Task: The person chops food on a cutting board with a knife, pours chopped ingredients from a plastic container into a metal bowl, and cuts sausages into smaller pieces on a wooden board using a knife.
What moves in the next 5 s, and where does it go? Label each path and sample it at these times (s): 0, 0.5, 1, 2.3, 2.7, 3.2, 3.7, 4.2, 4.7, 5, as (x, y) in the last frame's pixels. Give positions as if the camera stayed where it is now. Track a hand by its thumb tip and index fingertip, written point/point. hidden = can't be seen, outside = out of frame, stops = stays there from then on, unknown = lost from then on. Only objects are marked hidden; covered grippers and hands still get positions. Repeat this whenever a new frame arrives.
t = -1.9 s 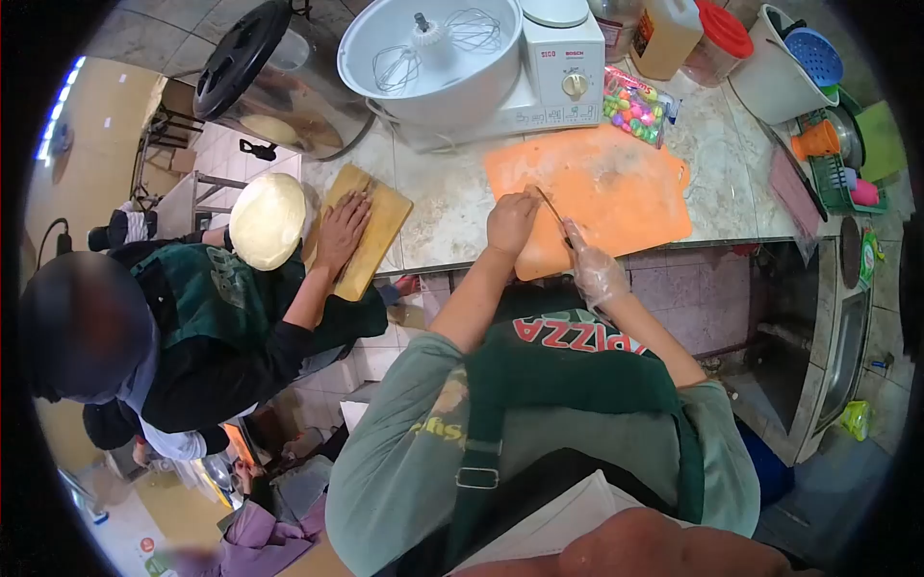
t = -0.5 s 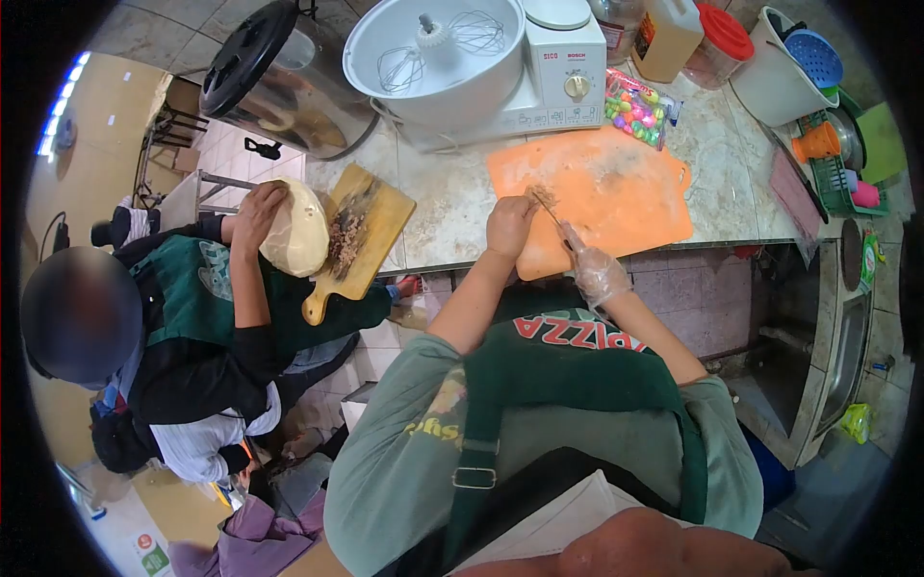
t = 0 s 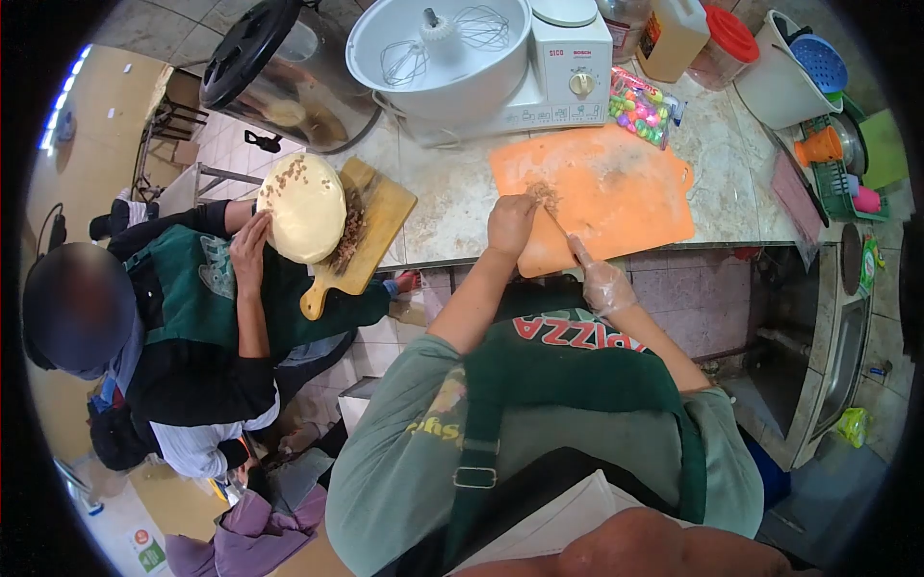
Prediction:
red-handled knife: (567, 237) (549, 212) (562, 230) (548, 218) (560, 236) (545, 221) (556, 236) (544, 226) (540, 223) (553, 240)
left hand: (535, 207)/(532, 205) (535, 208)/(531, 206) (535, 209)/(529, 207) (528, 212)/(528, 209) (529, 213)/(525, 211) (527, 212)/(524, 211) (526, 211)/(520, 210) stops
right hand: (593, 277)/(577, 234) (572, 251)/(554, 209) (586, 268)/(570, 226) (567, 257)/(552, 216) (584, 274)/(565, 231) (570, 263)/(549, 219) (580, 270)/(563, 229) (572, 265)/(552, 222) (564, 274)/(549, 224) (584, 280)/(561, 238)

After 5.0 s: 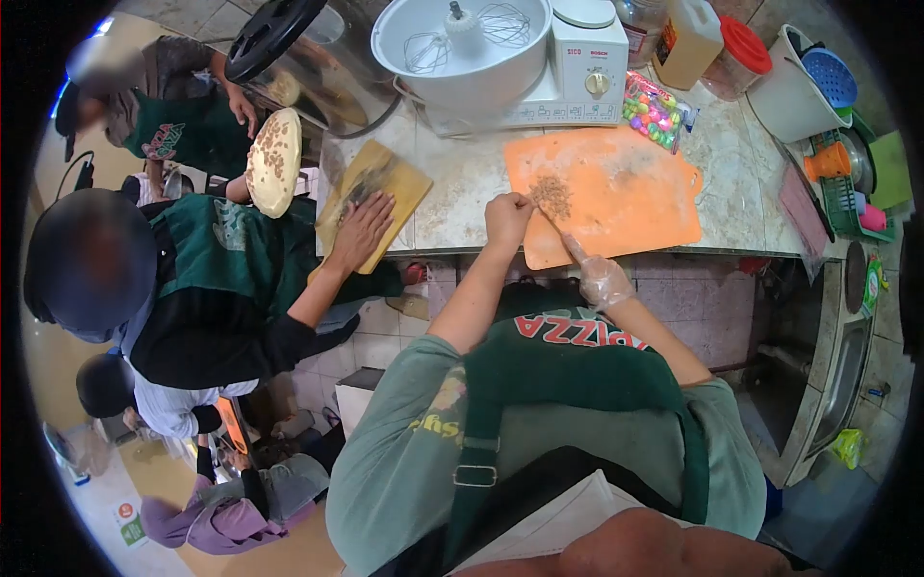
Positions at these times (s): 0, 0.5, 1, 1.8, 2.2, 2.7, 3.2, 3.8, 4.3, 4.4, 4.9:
red-handled knife: (562, 234) (553, 226) (549, 227) (564, 237) (547, 221) (570, 222) (577, 199) (589, 203) (613, 223) (619, 208) (611, 192)
left hand: (532, 205)/(525, 205) (529, 206)/(523, 207) (529, 212)/(522, 212) (526, 209)/(520, 199) (524, 211)/(522, 207) (529, 207)/(533, 193) (556, 223)/(567, 195) (575, 213)/(574, 188) (578, 215)/(578, 194) (579, 208)/(575, 191) (555, 199)/(551, 187)
right hand: (590, 275)/(570, 232) (571, 276)/(562, 227) (577, 266)/(555, 223) (589, 277)/(572, 236) (567, 258)/(554, 220) (589, 252)/(581, 216) (589, 229)/(591, 194) (605, 239)/(596, 202) (627, 250)/(621, 217) (639, 243)/(628, 213) (558, 48)/(544, 28)

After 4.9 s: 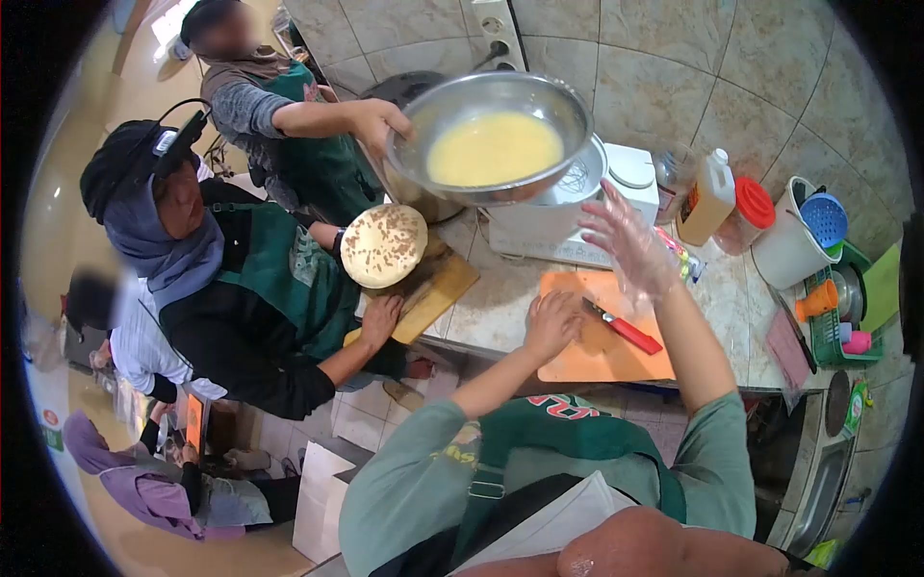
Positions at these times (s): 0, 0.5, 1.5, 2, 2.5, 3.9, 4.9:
red-handled knife: (621, 326) (621, 326) (621, 326) (621, 326) (621, 326) (621, 326) (583, 313)
orange cutting board: (606, 330) (606, 330) (606, 330) (606, 330) (606, 330) (624, 331) (540, 323)
wide steel basin: (489, 136) (503, 145) (850, 370) (812, 522) (823, 538) hidden hidden
left hand: (575, 322)/(574, 312) (520, 328)/(522, 318) (586, 334)/(592, 327) (674, 354)/(677, 348) (711, 391)/(713, 384) (574, 380)/(560, 380) (479, 343)/(475, 344)
right hand: (610, 206)/(603, 186) (594, 162)/(583, 169) (825, 444)/(823, 433) (792, 539)/(794, 546) (814, 546)/(809, 555) (764, 381)/(765, 370) (608, 334)/(596, 313)

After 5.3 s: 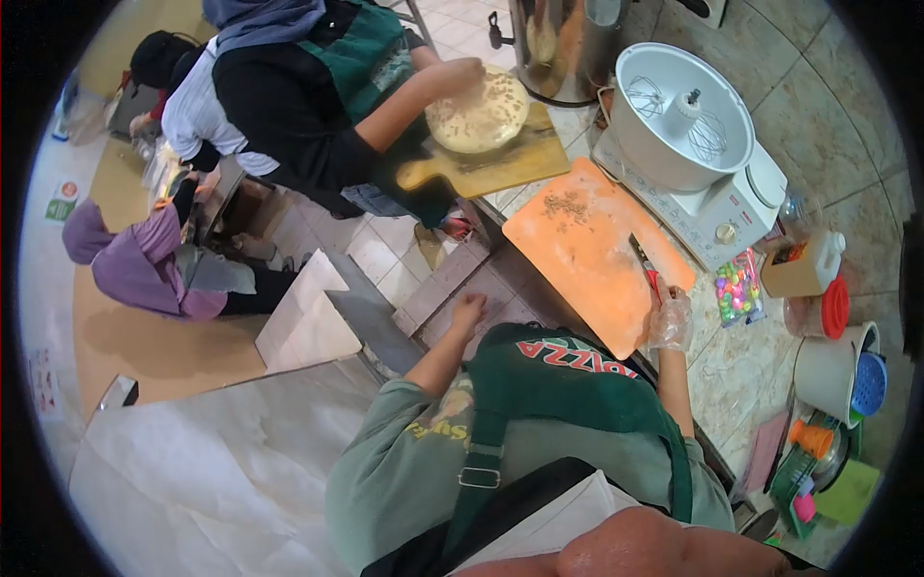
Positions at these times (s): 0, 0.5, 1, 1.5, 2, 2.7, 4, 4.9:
left hand: (484, 295)/(482, 295) (474, 381)/(469, 377) (473, 420)/(465, 417) (471, 397)/(465, 394) (384, 367)/(382, 364) (334, 361)/(334, 357) (324, 360)/(326, 357) (280, 286)/(281, 286)
right hand: (660, 300)/(659, 278) (640, 279)/(653, 251) (583, 239)/(585, 210) (578, 221)/(574, 210) (408, 232)/(413, 229) (326, 292)/(315, 287) (349, 315)/(347, 312) (268, 211)/(267, 207)

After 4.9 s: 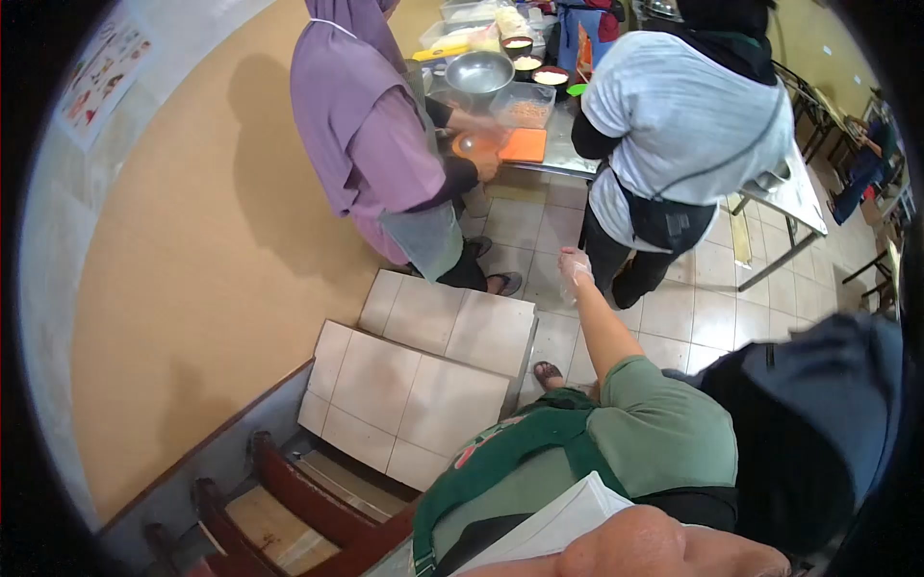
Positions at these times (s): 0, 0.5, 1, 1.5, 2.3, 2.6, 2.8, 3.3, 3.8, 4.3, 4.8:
clear plastic container: (523, 108) (523, 108) (522, 105) (529, 97) (520, 226) (504, 351) (506, 348) (498, 317) (508, 311) (492, 356) (482, 430)
small deep steel bowl: (772, 173) (772, 173) (772, 173) (772, 173) (772, 173) (772, 173) (772, 173) (772, 173) (772, 173) (707, 299) (615, 385)
left hand: (504, 381)/(502, 373) (507, 212)/(502, 214) (489, 194)/(482, 196) (474, 205)/(475, 203) (456, 382)/(456, 376) (461, 380)/(473, 377) (485, 373)/(489, 367) (519, 294)/(516, 286) (520, 270)/(517, 255) (455, 399)/(451, 366) (448, 464)/(458, 445)
right hand: (560, 253)/(562, 246) (554, 141)/(556, 139) (541, 118)/(546, 121) (534, 121)/(540, 121) (579, 258)/(584, 256) (567, 358)/(563, 339) (588, 318)/(588, 327) (766, 198)/(773, 190) (761, 184)/(762, 181) (695, 300)/(699, 298) (618, 409)/(620, 400)

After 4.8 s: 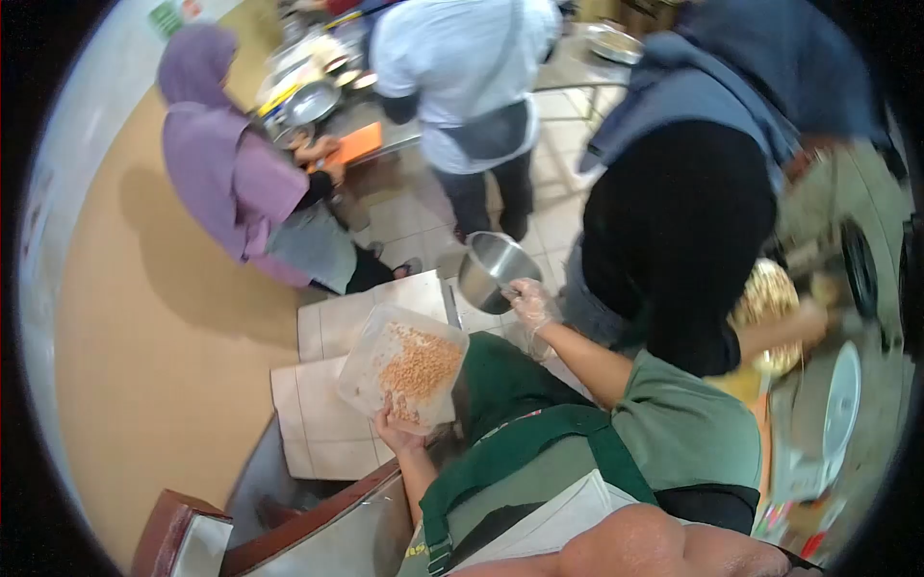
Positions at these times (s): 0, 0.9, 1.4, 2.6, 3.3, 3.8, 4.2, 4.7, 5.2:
clear plastic container: (404, 369) (636, 460) (653, 479) (782, 474) (772, 510) (785, 517) (783, 456) (602, 437) (490, 395)
small deep steel bowl: (498, 273) (719, 554) (725, 575) (751, 507) (751, 507) (751, 507) (750, 499) (764, 399) (761, 360)
left hand: (383, 407)/(388, 390) (599, 460)/(606, 445) (622, 490)/(621, 452) (767, 503)/(798, 465) (745, 533)/(779, 530) (753, 523)/(787, 511) (766, 464)/(767, 432) (549, 477)/(544, 440) (438, 438)/(434, 416)
right hand: (513, 292)/(512, 285) (722, 568)/(729, 559) outside (770, 491)/(794, 475) (775, 503)/(787, 500) (769, 507)/(782, 504) (746, 514)/(762, 497) (766, 425)/(773, 409) (668, 418)/(661, 411)

